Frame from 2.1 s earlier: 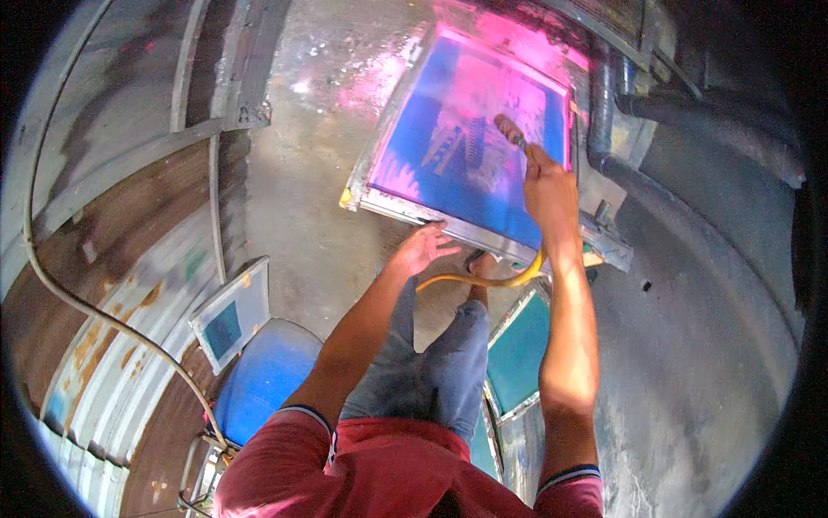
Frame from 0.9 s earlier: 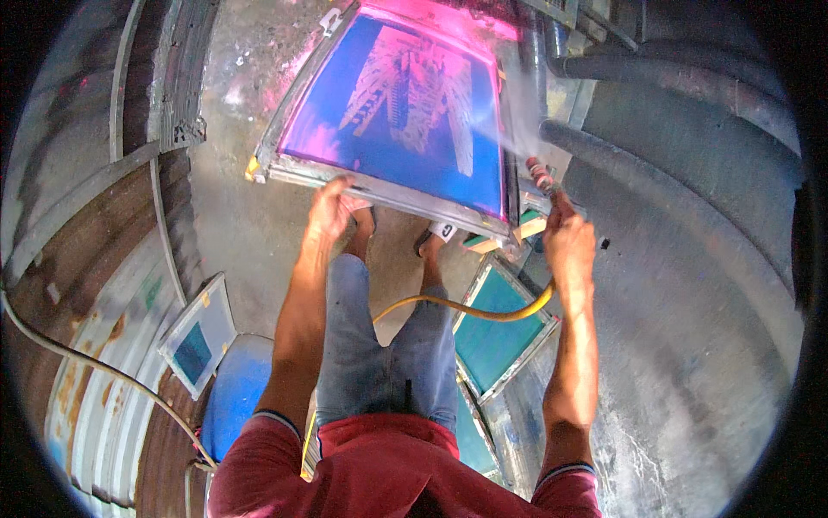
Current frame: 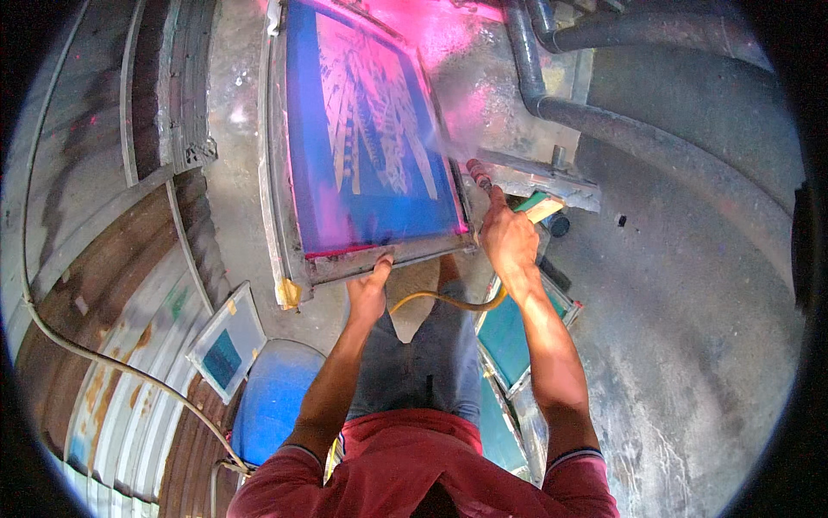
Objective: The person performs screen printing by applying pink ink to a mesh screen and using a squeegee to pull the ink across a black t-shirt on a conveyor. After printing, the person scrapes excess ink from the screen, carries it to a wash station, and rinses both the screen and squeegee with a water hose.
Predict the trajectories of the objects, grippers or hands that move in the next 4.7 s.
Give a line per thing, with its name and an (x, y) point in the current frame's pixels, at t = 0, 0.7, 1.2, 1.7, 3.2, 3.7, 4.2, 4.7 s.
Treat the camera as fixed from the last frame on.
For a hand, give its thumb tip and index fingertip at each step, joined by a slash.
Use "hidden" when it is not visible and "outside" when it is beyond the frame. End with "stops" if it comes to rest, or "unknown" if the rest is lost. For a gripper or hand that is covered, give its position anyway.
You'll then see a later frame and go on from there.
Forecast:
yellow hose with spray nozzle: (481, 176) (479, 121) (485, 116) (484, 104) (431, 71) (385, 43) (385, 45) (392, 50)
right hand: (496, 211)/(496, 191) (495, 144)/(494, 133) (506, 134)/(501, 129) (502, 122)/(497, 112) (464, 112)/(457, 87) (434, 81)/(427, 57) (423, 74)/(417, 58) (431, 78)/(426, 67)

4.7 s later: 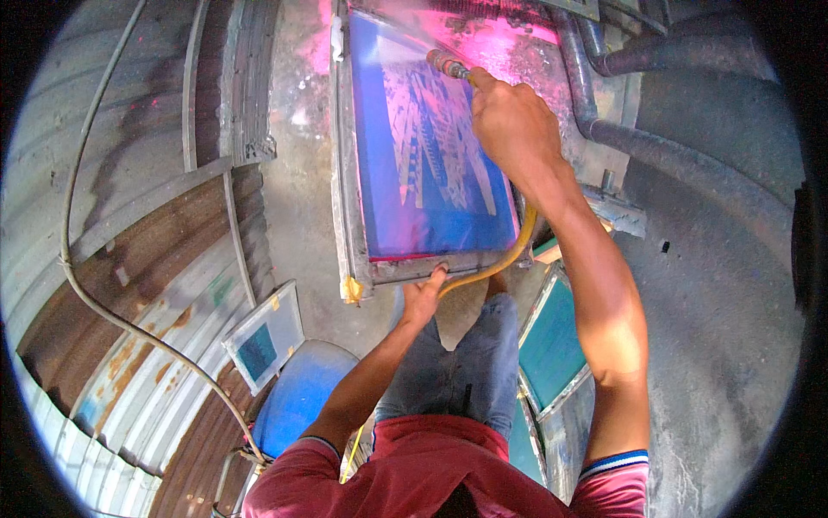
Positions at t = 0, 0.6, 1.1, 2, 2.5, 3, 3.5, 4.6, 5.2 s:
yellow hose with spray nozzle: (450, 65) (483, 79) (503, 93) (527, 118) (529, 117) (535, 85) (473, 95) (464, 98) (469, 19)
left hand: (442, 268)/(440, 262) (439, 271)/(436, 265) (435, 274)/(433, 272) (431, 273)/(431, 270) (427, 273)/(428, 274) (425, 277)/(422, 274) (399, 247)/(402, 240) (392, 252)/(396, 251) (407, 253)/(411, 249)
right hand: (485, 93)/(481, 83) (510, 100)/(505, 95) (525, 112)/(522, 109) (543, 139)/(539, 131) (549, 138)/(542, 129) (573, 112)/(563, 94) (505, 125)/(491, 108) (497, 133)/(486, 116) (509, 17)/(511, 28)

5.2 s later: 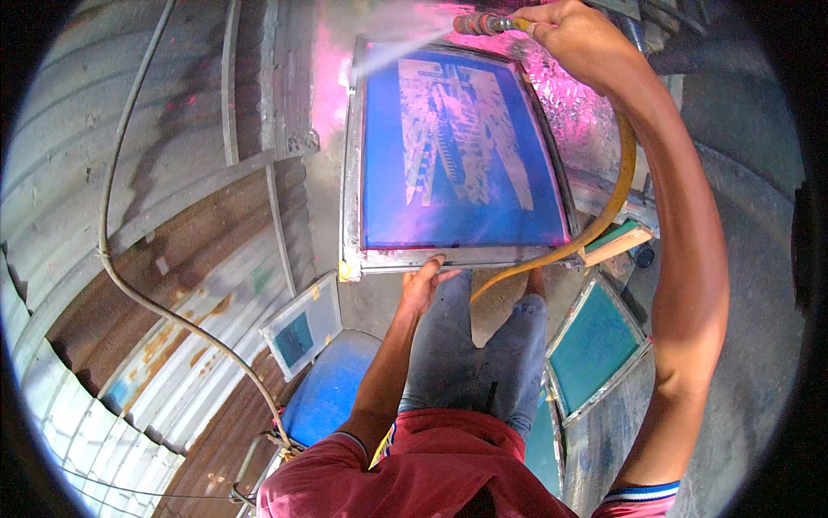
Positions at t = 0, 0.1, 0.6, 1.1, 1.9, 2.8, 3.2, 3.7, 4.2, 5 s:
blue mesh printing screen: (455, 153) (461, 153) (459, 155) (455, 164) (480, 156) (408, 113) (396, 101) (398, 113) stops
yellow hose with spray nozzle: (484, 25) (499, 31) (635, 248) (635, 249) (584, 174) (651, 215) (609, 155) (531, 153) (526, 132) (548, 164)
left hand: (437, 259)/(441, 255) (437, 258)/(441, 253) (443, 253)/(448, 249) (454, 254)/(458, 247) (516, 258)/(514, 243) (426, 176)/(423, 163) (447, 147)/(435, 138) (450, 161)/(441, 152) (457, 161)/(447, 156) (452, 152)/(444, 146)
right hand: (527, 21)/(532, 32) (543, 35)/(537, 28) (668, 310)/(664, 281) (670, 307)/(670, 273) (576, 216)/(582, 207) (656, 263)/(646, 266) (634, 202)/(632, 192) (562, 172)/(567, 171) (560, 144)/(563, 141) (580, 181)/(580, 172)

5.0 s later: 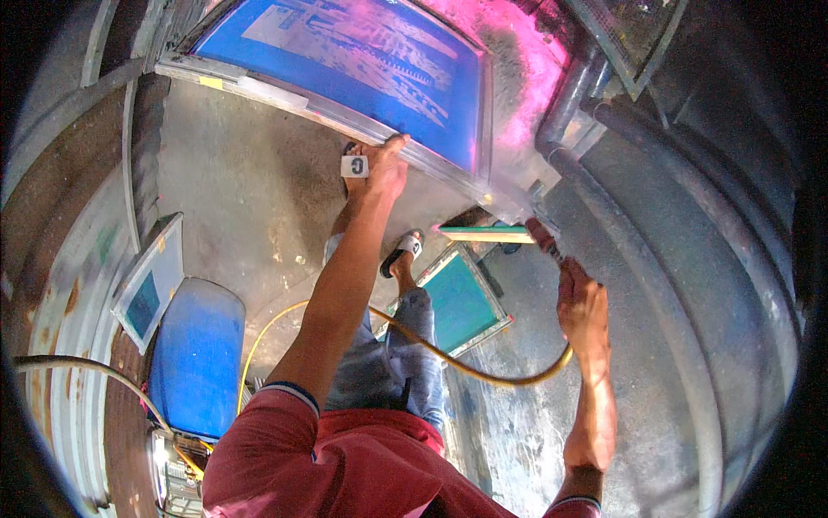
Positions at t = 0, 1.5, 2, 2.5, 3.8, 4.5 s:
blue mesh printing screen: (352, 65) (350, 53) (374, 73) (387, 83) (457, 130) (400, 100)
yellow hose with spray nozzle: (543, 238) (441, 89) (537, 171) (584, 198) (570, 262) (499, 240)
left hand: (403, 139)/(391, 125) (408, 127)/(403, 114) (392, 125)/(378, 113) (430, 168)/(420, 153) (277, 99)/(271, 65) (174, 111)/(219, 60)
right hand: (569, 271)/(568, 261) (466, 134)/(466, 117) (556, 200)/(550, 186) (584, 233)/(584, 217) (571, 300)/(573, 283) (524, 271)/(516, 250)

